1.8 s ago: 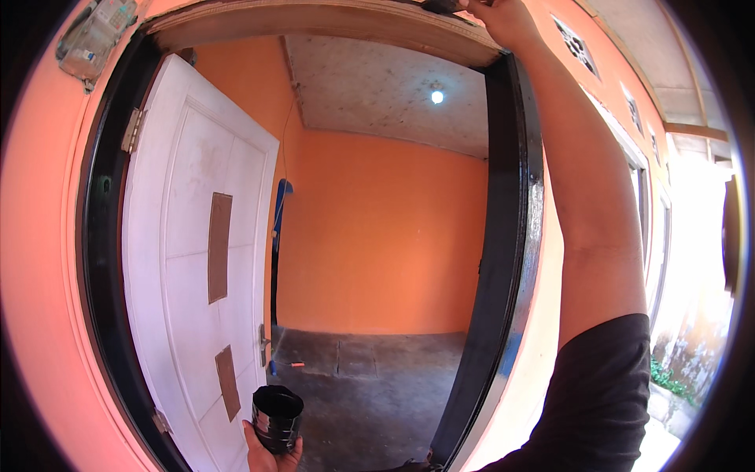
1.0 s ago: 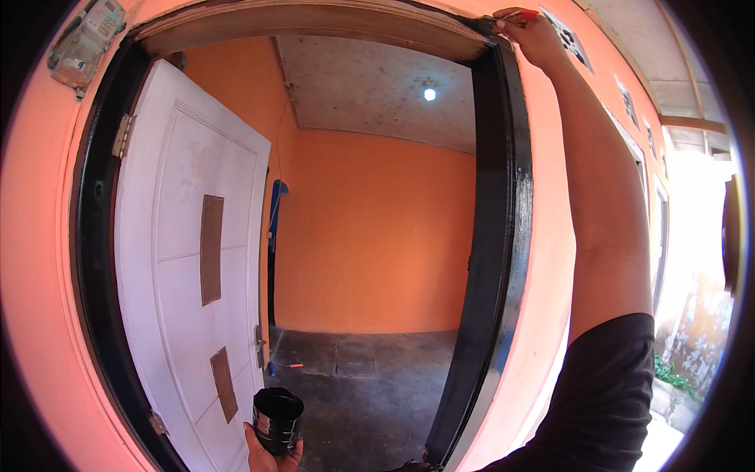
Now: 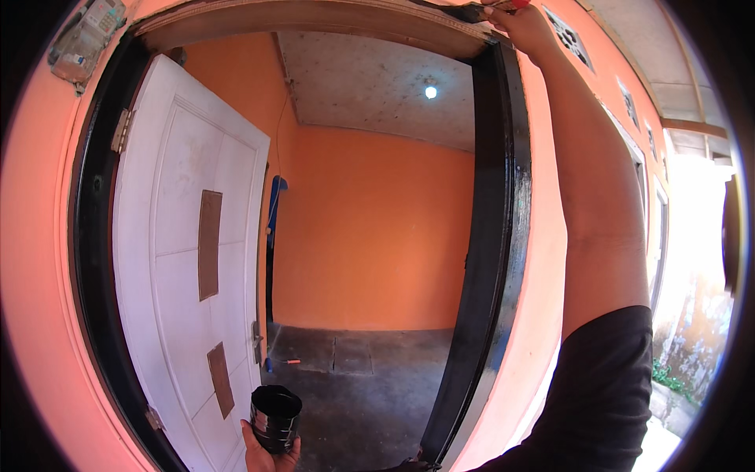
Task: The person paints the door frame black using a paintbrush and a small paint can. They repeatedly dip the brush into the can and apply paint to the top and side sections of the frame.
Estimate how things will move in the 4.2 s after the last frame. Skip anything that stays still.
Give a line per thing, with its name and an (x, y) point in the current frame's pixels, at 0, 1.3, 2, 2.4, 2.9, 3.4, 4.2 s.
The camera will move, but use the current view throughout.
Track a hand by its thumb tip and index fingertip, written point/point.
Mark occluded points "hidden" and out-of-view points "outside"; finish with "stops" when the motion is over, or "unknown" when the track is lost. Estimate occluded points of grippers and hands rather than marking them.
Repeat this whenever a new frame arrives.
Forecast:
paintbrush with red-tipped handle: (487, 9) (516, 15) (514, 31) (522, 33) (527, 32) (508, 19) (527, 32)
right hand: (488, 19)/(482, 6) (516, 13)/(513, 11) (512, 27)/(510, 23) (521, 30)/(526, 35) (527, 28)/(528, 26) (508, 18)/(513, 24) (527, 29)/(527, 26)

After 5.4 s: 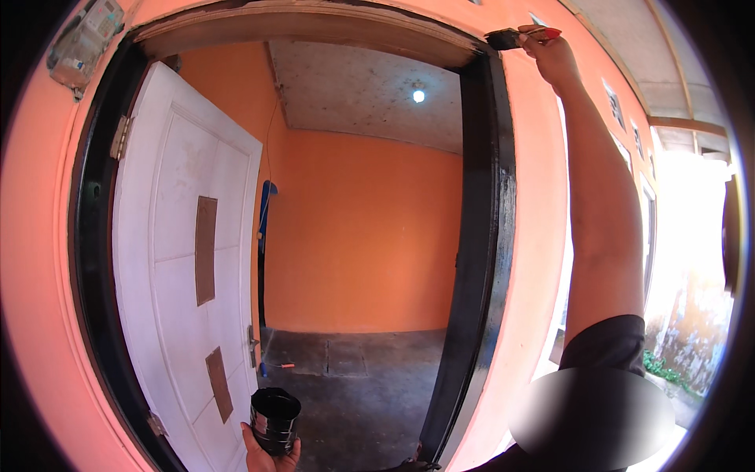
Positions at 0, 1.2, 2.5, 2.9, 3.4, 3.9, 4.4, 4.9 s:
small black paint can: (275, 420) outside hidden hidden hidden hidden hidden hidden
paintbrush with red-tipped handle: (520, 38) outside hidden hidden hidden hidden hidden hidden
left hand: (244, 425)/(270, 418) outside unknown
right hand: (521, 37)/(520, 36) outside unknown

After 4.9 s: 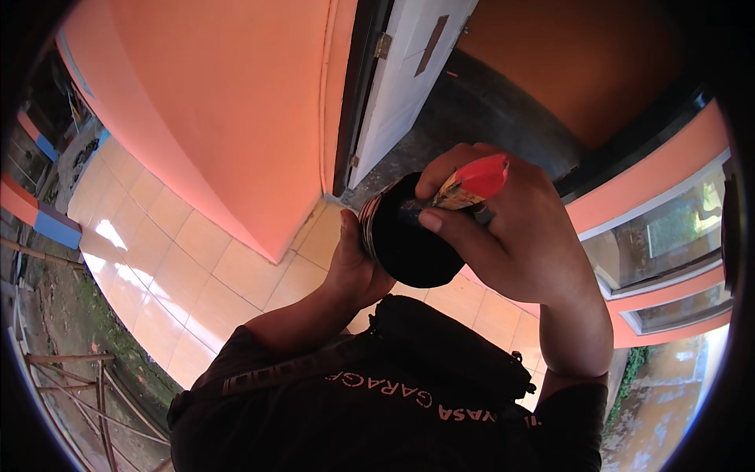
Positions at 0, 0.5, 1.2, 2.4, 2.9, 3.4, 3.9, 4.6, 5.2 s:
small black paint can: (413, 232) (385, 174) (390, 118) (416, 31) (462, 14) (467, 21) stops
paintbrush with red-tipped handle: (451, 195) (407, 129) (454, 80) hidden hidden hidden hidden hidden hidden
left hand: (332, 203)/(409, 185) (313, 153)/(380, 140) (326, 116)/(380, 115) (377, 24)/(404, 27) (429, 5)/(453, 12) (436, 11)/(459, 19) stops
right hand: (440, 216)/(444, 195) (399, 146)/(399, 128) (484, 63)/(467, 61) unknown

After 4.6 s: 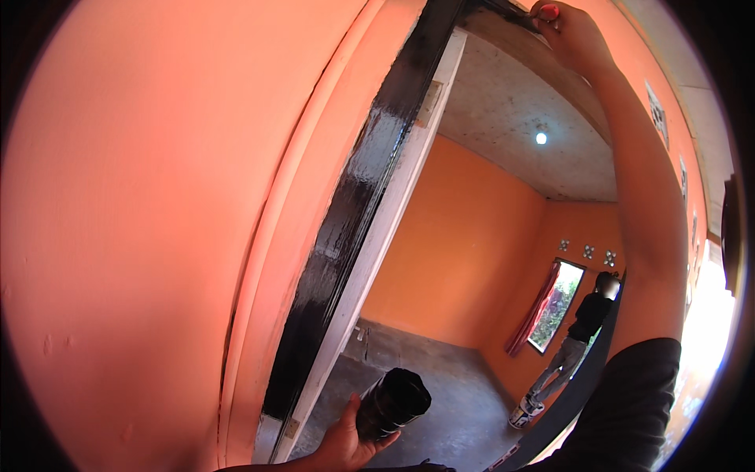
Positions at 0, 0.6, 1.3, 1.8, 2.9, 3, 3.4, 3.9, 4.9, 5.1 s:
small black paint can: (393, 404) (396, 397) (399, 397) (396, 400) (406, 408) (406, 408) (411, 409) (418, 414) (427, 416) (422, 413)
paintbrush with red-tipped handle: (527, 19) (561, 19) (582, 28) (519, 6) (536, 19) (548, 30) (549, 31) (563, 44) (617, 78) (563, 28)
left hand: (355, 398)/(383, 399) (356, 393)/(384, 394) (360, 390)/(387, 390) (358, 394)/(385, 393) (368, 400)/(395, 401) (368, 400)/(395, 401) (374, 402)/(400, 403) (381, 405)/(408, 408) (390, 406)/(419, 412) (385, 405)/(412, 408)
right hand: (540, 16)/(534, 13) (564, 17)/(562, 15) (576, 16)/(580, 16) outside (548, 25)/(542, 16) (554, 36)/(551, 26) (562, 37)/(556, 28) (571, 51)/(569, 41) (614, 76)/(612, 67) (569, 32)/(565, 30)

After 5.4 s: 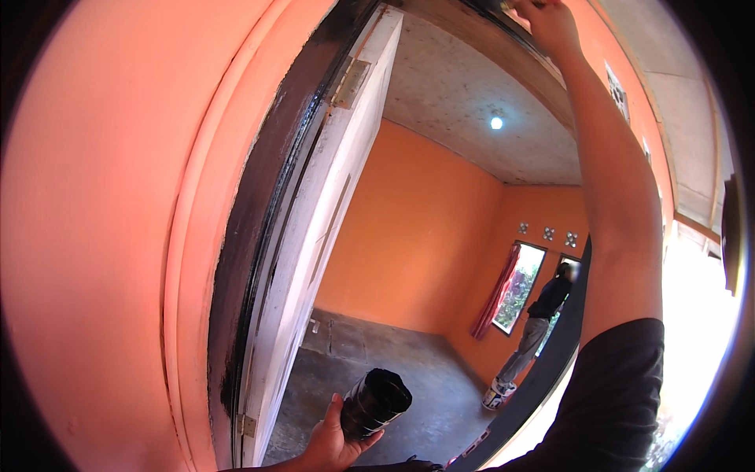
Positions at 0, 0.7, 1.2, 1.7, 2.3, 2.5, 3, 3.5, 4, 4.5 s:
small black paint can: (375, 404) (372, 403) (370, 403) (374, 405) (373, 412) (375, 417) (348, 444) outside hidden outside
paintbrush with red-tipped handle: (510, 5) (483, 1) (555, 44) (503, 11) (534, 42) (576, 82) (547, 314) (472, 468) outside (541, 432)
left hand: (335, 398)/(363, 399) (334, 397)/(362, 398) (332, 396)/(360, 399) (334, 398)/(363, 401) (334, 406)/(363, 408) (336, 413)/(363, 413) (311, 451)/(334, 443) outside unknown
right hand: outside/(519, 1) outside (553, 41)/(557, 41) (506, 3)/(508, 3) (532, 38)/(536, 36) (578, 83)/(577, 76) (552, 324)/(555, 324) (475, 471)/(476, 466) outside (544, 440)/(547, 426)

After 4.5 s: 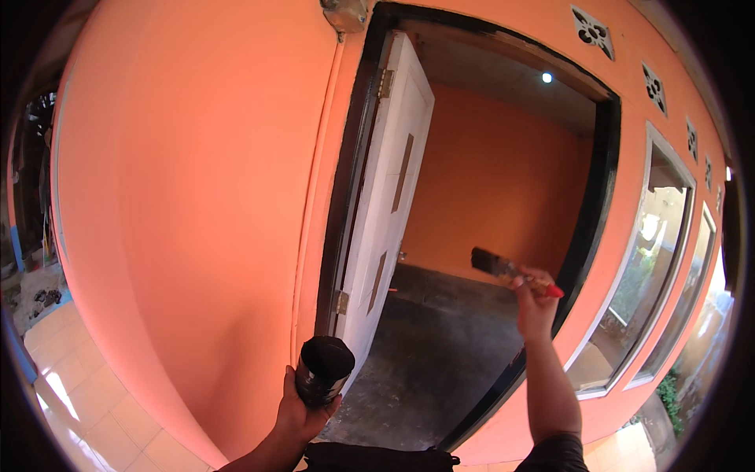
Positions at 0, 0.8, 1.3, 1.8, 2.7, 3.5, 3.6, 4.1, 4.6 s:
small black paint can: (323, 371) (393, 282) (404, 278) (404, 280) (406, 284) (407, 285) (408, 284) (406, 284) (414, 291)
paintbrush with red-tipped handle: (516, 273) (503, 38) (440, 18) (501, 23) hidden (479, 6) stops
left hand: (282, 367)/(321, 365) (364, 275)/(385, 280) (378, 268)/(395, 277) (378, 271)/(397, 279) (380, 276)/(398, 279) (383, 277)/(400, 283) (383, 276)/(400, 281) (381, 276)/(399, 280) (390, 281)/(408, 287)
right hand: (517, 279)/(522, 270) (502, 39)/(504, 33) (438, 10)/(439, 9) (497, 19)/(501, 16) outside (471, 4)/outside (467, 3)/outside outside (475, 8)/(487, 9)

